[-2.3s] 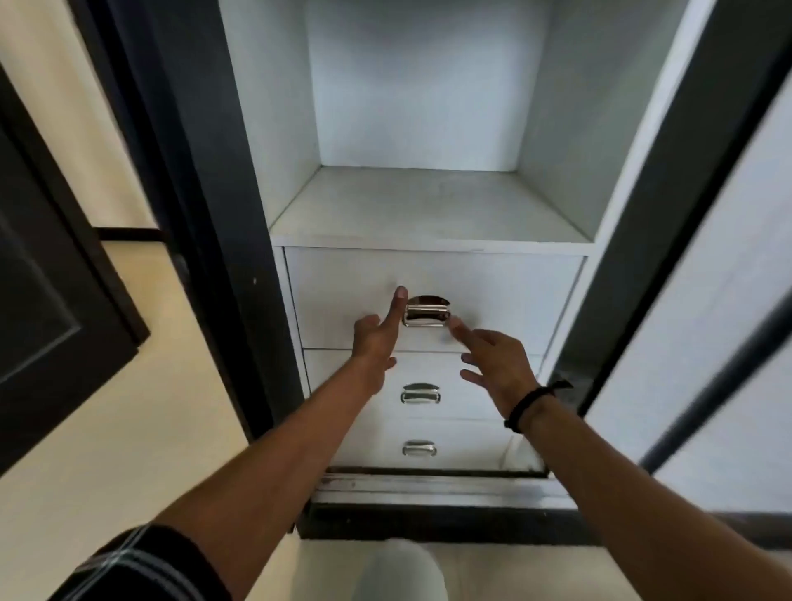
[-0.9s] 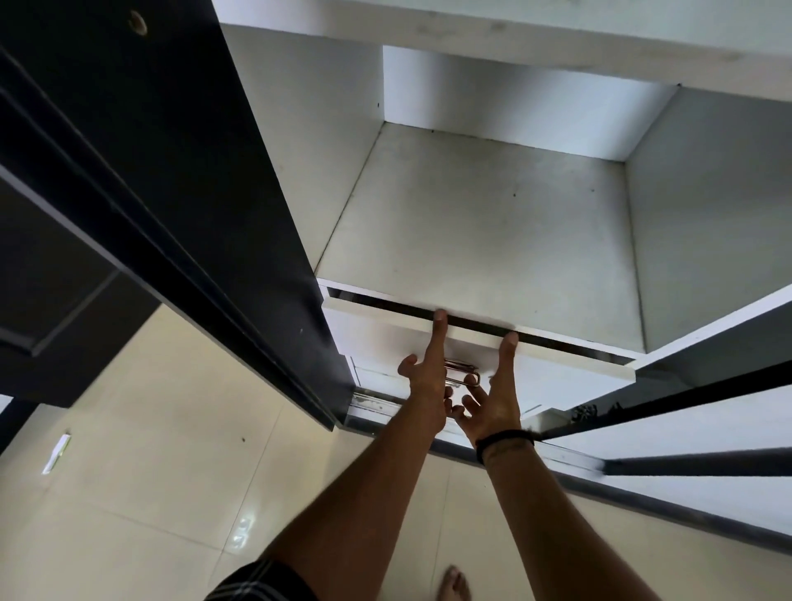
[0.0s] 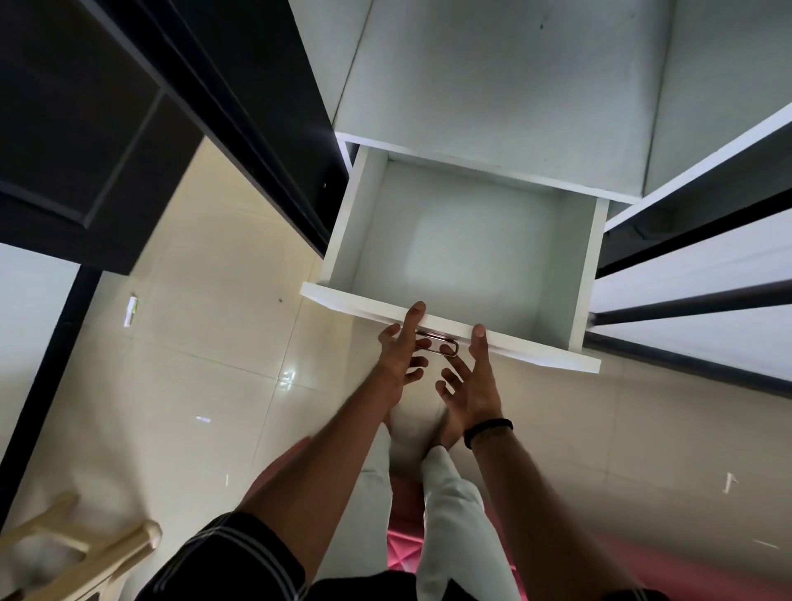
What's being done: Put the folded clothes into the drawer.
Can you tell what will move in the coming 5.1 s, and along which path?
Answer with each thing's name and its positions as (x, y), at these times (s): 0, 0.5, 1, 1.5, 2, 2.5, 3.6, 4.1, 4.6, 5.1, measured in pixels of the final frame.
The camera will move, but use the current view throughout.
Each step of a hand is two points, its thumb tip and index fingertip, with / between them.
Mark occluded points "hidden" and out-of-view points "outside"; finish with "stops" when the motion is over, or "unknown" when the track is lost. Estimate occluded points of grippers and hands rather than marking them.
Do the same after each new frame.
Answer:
white drawer with metal handle: (458, 266) (451, 293) (437, 280) stops
stack of folded shirts, blue collared on top: hidden hidden hidden outside outside outside outside outside (662, 441) (498, 304)
left hand: (422, 304)/(409, 329) (414, 352)/(412, 378) (478, 388)/(467, 433) (658, 452)/(645, 466) outside outside outside outside (718, 470)/(687, 429) (505, 303)/(485, 302)
right hand: (473, 329)/(458, 340) (461, 376)/(442, 386) (523, 390)/(488, 407) (726, 538)/(659, 513) outside outside outside outside (740, 479)/(742, 459) (524, 307)/(523, 297)

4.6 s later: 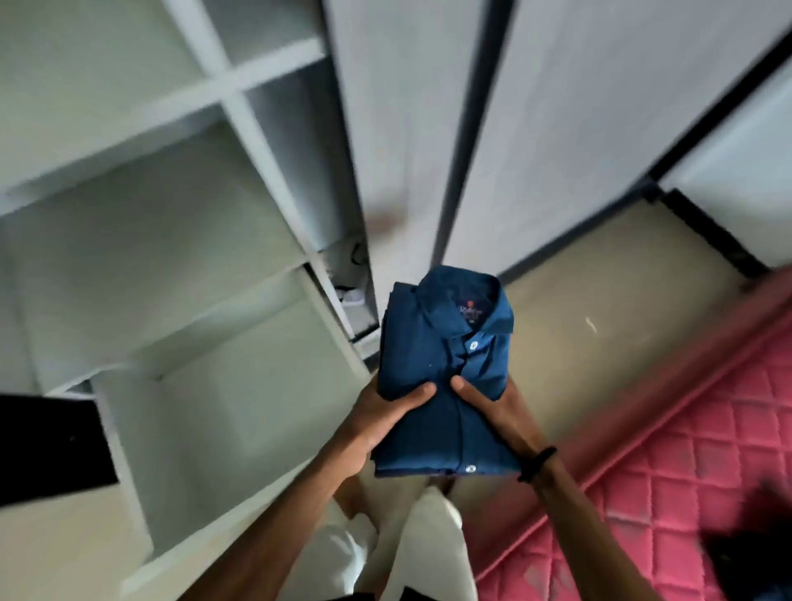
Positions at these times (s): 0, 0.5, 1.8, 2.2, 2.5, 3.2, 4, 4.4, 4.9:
white drawer with metal handle: (229, 427) (229, 427) (229, 427) (265, 411) (270, 408) (246, 400) (220, 348) (213, 335) (213, 337)
stack of folded shirts, blue collared on top: (445, 374) (292, 389) (294, 377) (294, 377) (294, 377) (294, 377) hidden hidden hidden
left hand: (428, 388)/(413, 372) (237, 415)/(245, 416) (193, 531)/(201, 543) (276, 511)/(274, 510) (282, 511)/(287, 508) (237, 490)/(266, 485) (175, 366)/(207, 369) (170, 351)/(195, 353) (245, 369)/(242, 370)
right hand: (445, 378)/(456, 356) (260, 400)/(268, 386) (248, 488)/(267, 485) (272, 503)/(302, 488) (297, 499)/(298, 493) (274, 462)/(282, 472) (215, 341)/(224, 355) (211, 329)/(222, 335) (262, 362)/(262, 360)

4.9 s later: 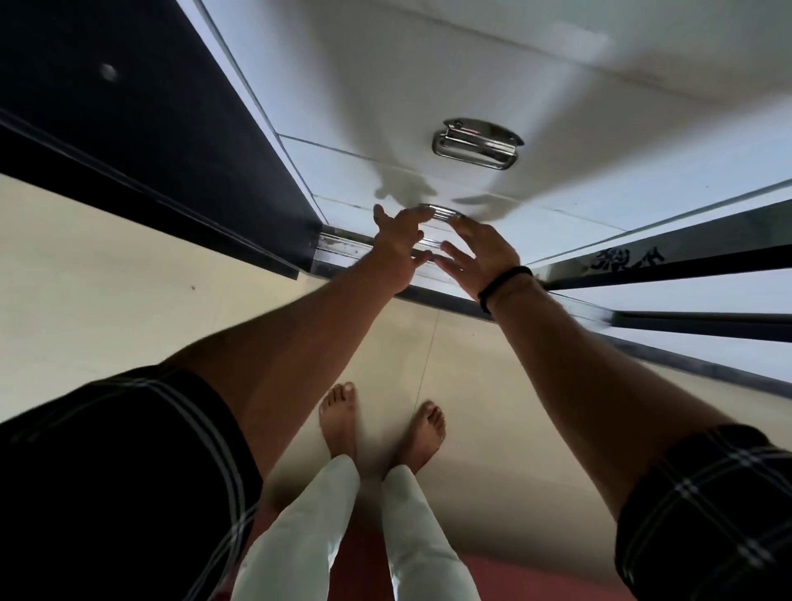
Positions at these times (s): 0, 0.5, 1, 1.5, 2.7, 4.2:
white drawer with metal handle: (443, 208) (441, 213) (448, 220) (435, 260) (430, 315) (430, 315)
left hand: (422, 214)/(409, 209) (438, 209)/(437, 219) (432, 182)/(390, 216) (396, 309)/(388, 320) (596, 571)/(586, 578) outside
right hand: (449, 228)/(450, 225) (450, 216)/(447, 223) (506, 199)/(467, 222) (457, 317)/(440, 330) outside/(597, 568) outside

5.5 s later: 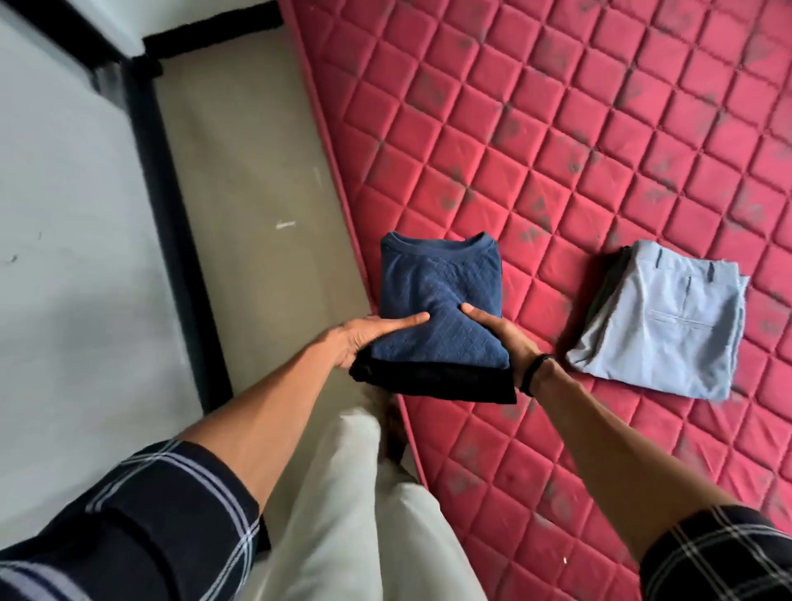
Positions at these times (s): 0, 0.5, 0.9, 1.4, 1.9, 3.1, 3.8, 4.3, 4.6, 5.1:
stack of folded navy and black T-shirts: (439, 316) (308, 531) outside outside outside outside hidden hidden hidden hidden
left hand: (427, 331)/(421, 337) (300, 569)/(307, 543) outside outside outside outside unknown
right hand: (456, 317)/(444, 325) (321, 517)/(330, 498) outside outside outside outside outside outside outside outside

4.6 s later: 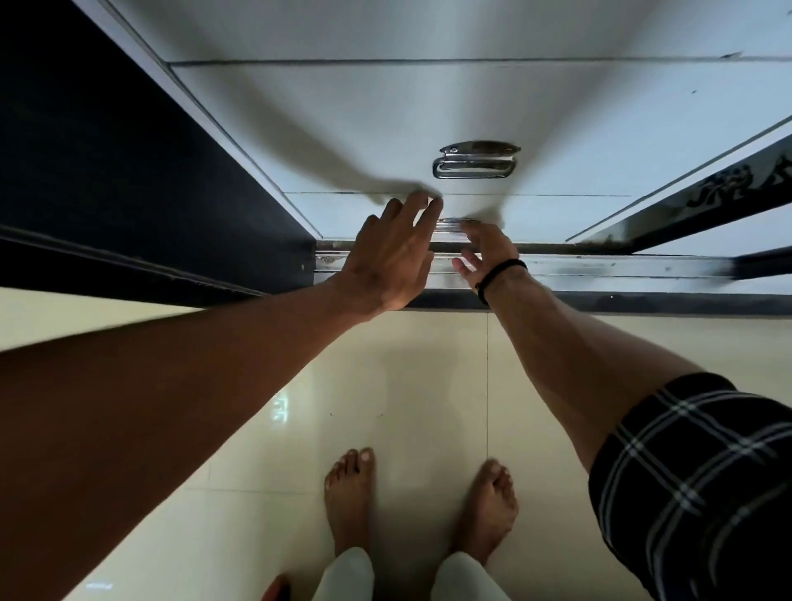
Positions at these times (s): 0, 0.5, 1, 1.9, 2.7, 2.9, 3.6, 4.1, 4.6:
white drawer with metal handle: (455, 221) (458, 225) (458, 302) (452, 321) stops
left hand: (423, 254)/(431, 200) (417, 270)/(419, 187) (421, 525)/(411, 392) outside outside outside outside unknown
right hand: (460, 226)/(461, 228) (491, 208)/(475, 241) (488, 389)/(465, 403) outside outside outside outside unknown

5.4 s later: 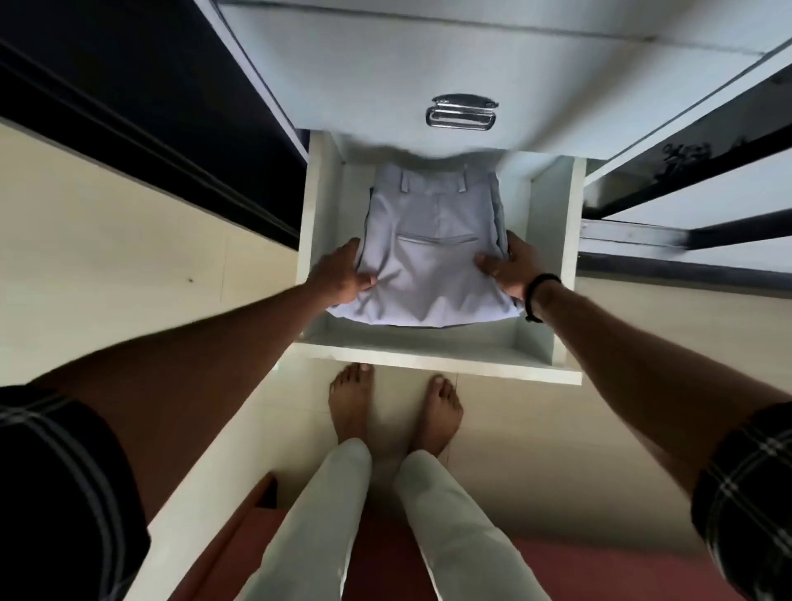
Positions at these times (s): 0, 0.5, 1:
left hand: (376, 275)/(359, 250) (377, 305)/(373, 300) (374, 368)/(374, 364)
right hand: (476, 258)/(483, 240) (482, 291)/(483, 286) (440, 368)/(437, 363)

